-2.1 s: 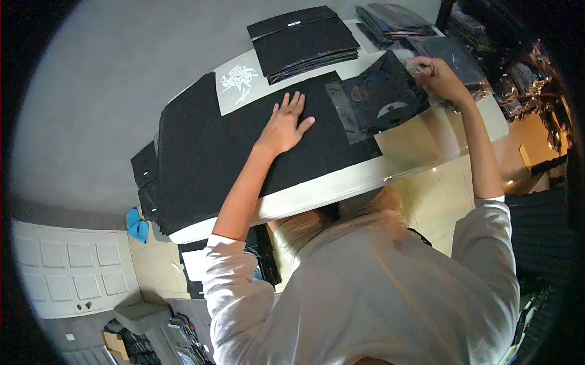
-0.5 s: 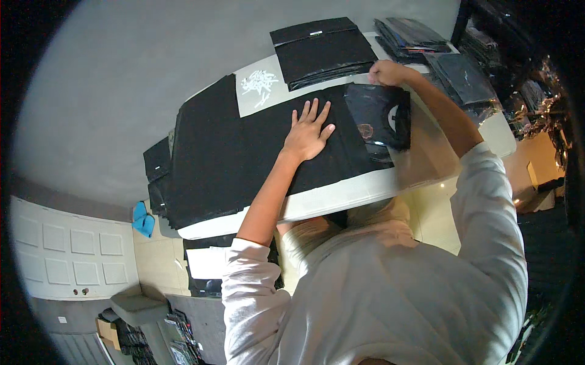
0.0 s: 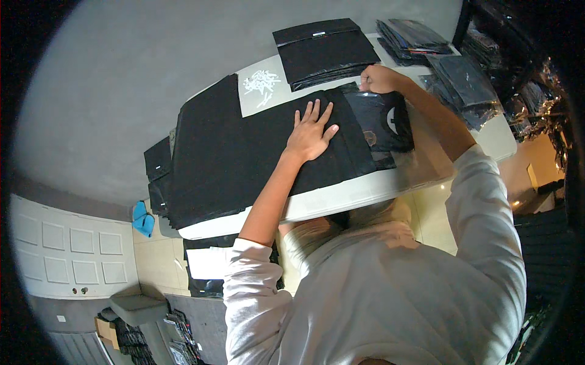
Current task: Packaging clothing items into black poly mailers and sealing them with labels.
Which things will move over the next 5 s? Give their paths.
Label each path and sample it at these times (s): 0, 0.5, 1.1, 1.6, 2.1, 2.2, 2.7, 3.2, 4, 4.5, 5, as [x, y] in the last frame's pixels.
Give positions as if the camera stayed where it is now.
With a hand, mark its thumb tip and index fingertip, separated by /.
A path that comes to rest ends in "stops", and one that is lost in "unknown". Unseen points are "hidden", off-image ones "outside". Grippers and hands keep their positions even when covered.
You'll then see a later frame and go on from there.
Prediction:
black T-shirt in clear plastic bag: [381, 120] [378, 120] [381, 119] [386, 117] [374, 117] [375, 116] [380, 114] [367, 116] [379, 117] [383, 121] [383, 121]
right hand: [360, 89]/[366, 87] [385, 100]/[401, 94] [398, 89]/[391, 87] [392, 85]/[391, 87] [388, 99]/[388, 89] [390, 96]/[388, 86] [394, 90]/[391, 80] [375, 93]/[371, 85] [389, 92]/[382, 82] [390, 94]/[389, 81] [392, 93]/[394, 87]

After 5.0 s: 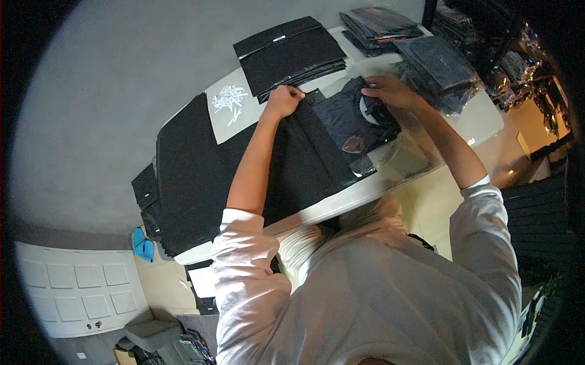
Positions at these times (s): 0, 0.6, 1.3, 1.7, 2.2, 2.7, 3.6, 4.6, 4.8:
black T-shirt in clear plastic bag: [357, 119] [350, 125] [345, 118] [346, 113] [344, 111] [353, 112] hidden hidden hidden
black poly mailer: [286, 162] [282, 157] [273, 165] [271, 166] [272, 163] [278, 163] [283, 164] [281, 167] [278, 167]
left hand: [300, 94]/[298, 93] [305, 89]/[307, 92] [385, 198]/[376, 179] [386, 181]/[373, 156] [379, 165]/[364, 143] [414, 164]/[383, 136] [408, 159]/[383, 126] [413, 168]/[384, 133] [416, 164]/[380, 133]
right hand: [362, 88]/[364, 81] [350, 100]/[347, 92] [346, 90]/[341, 90] [344, 85]/[342, 80] [343, 83]/[340, 83] [350, 90]/[347, 82] [319, 105]/[320, 105] [343, 137]/[316, 115] [356, 138]/[341, 122]

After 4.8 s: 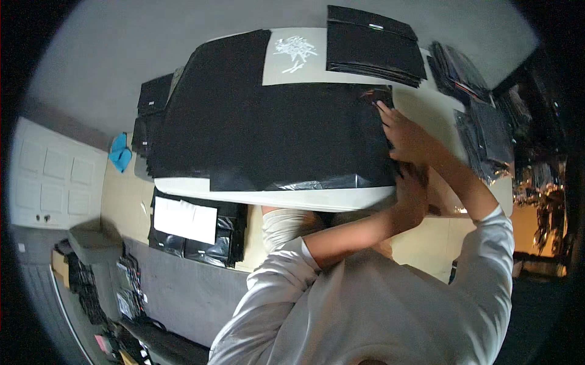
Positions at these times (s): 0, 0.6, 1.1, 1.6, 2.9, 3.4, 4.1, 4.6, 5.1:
black poly mailer: [311, 137] [301, 138] [303, 138] [307, 138] [354, 134] [358, 138] [358, 138] [363, 140] [352, 134]
left hand: [431, 202]/[416, 160] [423, 190]/[419, 158] [431, 191]/[422, 167] [437, 196]/[425, 170] [379, 158]/[380, 132] [367, 109]/[368, 89] [369, 107]/[371, 86] [362, 130]/[366, 107] [337, 84]/[338, 80]
right hand: [397, 151]/[391, 130] [381, 145]/[366, 100] [376, 140]/[363, 107] [355, 138]/[339, 107] [420, 150]/[426, 117] [411, 126]/[416, 107] [427, 151]/[439, 155] [438, 153]/[447, 138] [418, 111]/[424, 77]

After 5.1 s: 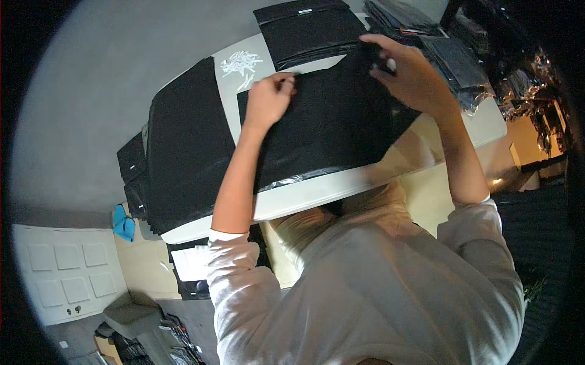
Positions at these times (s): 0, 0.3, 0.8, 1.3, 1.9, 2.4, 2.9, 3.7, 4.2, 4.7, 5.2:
black poly mailer: [324, 120] [293, 133] [330, 117] [341, 120] [343, 113] [329, 121] [322, 123] stops
left hand: [291, 80]/[291, 76] [247, 71]/[259, 80] [291, 80]/[295, 80] [356, 97]/[353, 80] [374, 103]/[362, 77] [375, 105]/[370, 83] [320, 68]/[323, 59] [381, 127]/[368, 100] [389, 158]/[391, 128] [397, 170]/[400, 135] [399, 183]/[410, 140]
right hand: [375, 72]/[367, 38] [286, 76]/[259, 50] [401, 70]/[390, 40] [418, 103]/[419, 81] [404, 92]/[402, 66] [387, 95]/[383, 67] [363, 98]/[361, 85] [359, 89]/[359, 65] [355, 81]/[356, 59] [381, 98]/[389, 95] [382, 103]/[389, 103]

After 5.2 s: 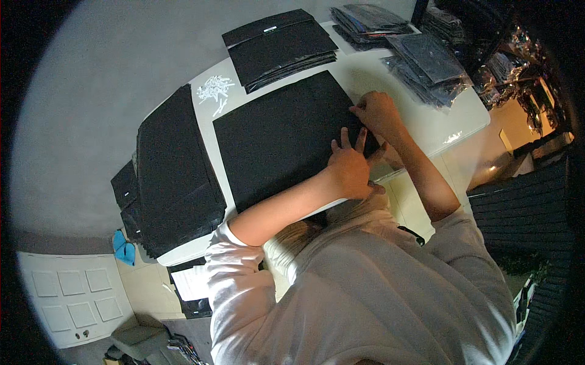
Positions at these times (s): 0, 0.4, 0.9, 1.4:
left hand: [377, 189]/[384, 145] [378, 192]/[383, 141] [332, 148]/[317, 143] [301, 131]/[290, 134]
right hand: [353, 110]/[361, 110] [348, 105]/[354, 104] [346, 102]/[359, 102] [335, 86]/[348, 82]

